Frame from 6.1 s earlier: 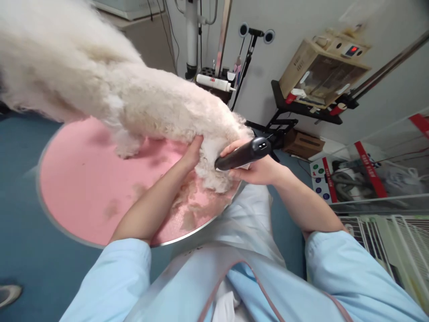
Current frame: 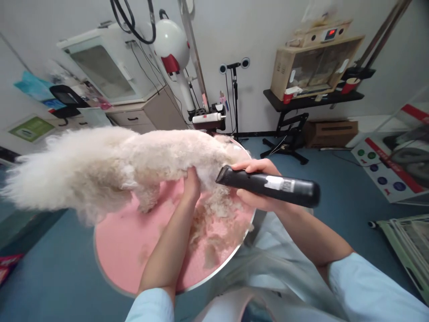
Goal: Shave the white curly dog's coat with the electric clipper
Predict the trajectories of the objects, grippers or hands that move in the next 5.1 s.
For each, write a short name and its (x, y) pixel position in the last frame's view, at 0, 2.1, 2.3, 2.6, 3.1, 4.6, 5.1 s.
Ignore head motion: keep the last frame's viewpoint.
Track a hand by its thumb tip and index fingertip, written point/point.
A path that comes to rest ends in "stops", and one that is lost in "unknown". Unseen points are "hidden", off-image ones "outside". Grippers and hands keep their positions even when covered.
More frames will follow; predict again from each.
black electric clipper: (268, 185) (225, 181) (223, 181) (240, 194) (249, 200) (248, 193) (239, 187)
white curly dog: (144, 161) (134, 163) (132, 163) (133, 164) (137, 163) (142, 162) (145, 163)
left hand: (189, 162)/(198, 163) (191, 156)/(196, 157) (191, 157)/(194, 155) (192, 156)/(192, 154) (192, 157)/(192, 156) (184, 160)/(191, 161) (183, 164)/(193, 163)
right hand: (234, 187)/(244, 172) (212, 193)/(221, 187) (208, 197)/(218, 185) (215, 205)/(226, 191) (222, 208)/(231, 191) (233, 202)/(236, 189) (230, 197)/(233, 189)

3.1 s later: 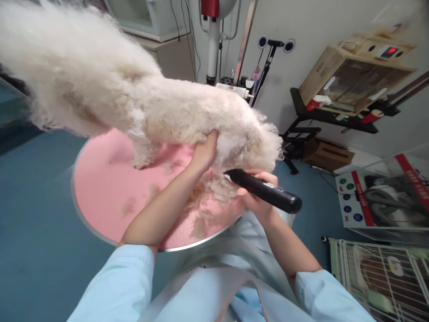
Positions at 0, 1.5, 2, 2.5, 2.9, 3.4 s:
black electric clipper: (264, 191) (259, 184) (250, 175) (270, 217) (294, 203) (330, 103)
white curly dog: (158, 106) (161, 108) (164, 111) (171, 120) (171, 120) (184, 124)
clump of shaved fur: (214, 192) (214, 192) (214, 192) (216, 226) (203, 244) hidden
left hand: (213, 126)/(210, 126) (202, 127)/(205, 132) (199, 130)/(207, 134) (235, 198)/(225, 184) (184, 239)/(189, 227) (266, 148)/(249, 147)
right hand: (232, 190)/(246, 176) (240, 188)/(249, 176) (238, 181)/(243, 175) (254, 223)/(259, 207) (296, 204)/(286, 197) (328, 100)/(308, 100)

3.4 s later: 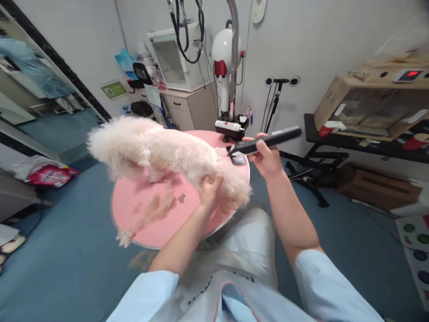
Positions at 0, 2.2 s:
black electric clipper: (265, 141) (226, 184)
left hand: (223, 173)/(222, 171) (162, 160)/(177, 157)
right hand: (254, 141)/(254, 138) (209, 190)/(220, 178)

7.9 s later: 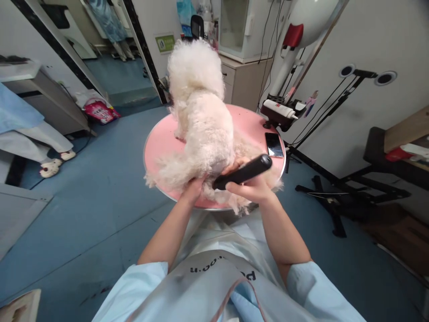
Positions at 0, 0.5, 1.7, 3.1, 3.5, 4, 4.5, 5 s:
black electric clipper: (243, 173) (245, 165) (245, 177) (238, 191) (280, 157) (250, 150) (236, 140) (242, 134)
right hand: (228, 183)/(233, 174) (232, 170)/(236, 172) (230, 180)/(232, 187) (221, 203)/(221, 185) (264, 154)/(268, 152) (238, 156)/(242, 148) (224, 149)/(228, 144) (229, 138)/(233, 131)

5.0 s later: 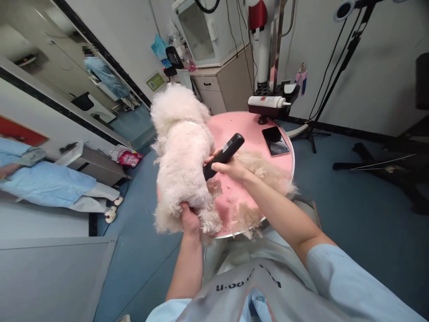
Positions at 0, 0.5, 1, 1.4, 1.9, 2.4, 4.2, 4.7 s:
black electric clipper: (224, 156) (223, 160) (224, 162) (218, 164) (229, 175) (235, 183) (247, 247) (235, 215)
left hand: (179, 197)/(186, 185) (174, 196)/(181, 181) (174, 197)/(178, 183) (177, 194)/(186, 179) (178, 192)/(188, 181) (193, 191)/(197, 184) (221, 217)/(212, 204) (211, 232)/(211, 226)
right hand: (210, 166)/(214, 156) (210, 166)/(214, 159) (215, 168)/(216, 160) (214, 176)/(211, 169) (217, 179)/(222, 180) (218, 191)/(219, 188) (229, 257)/(231, 239) (223, 228)/(224, 222)

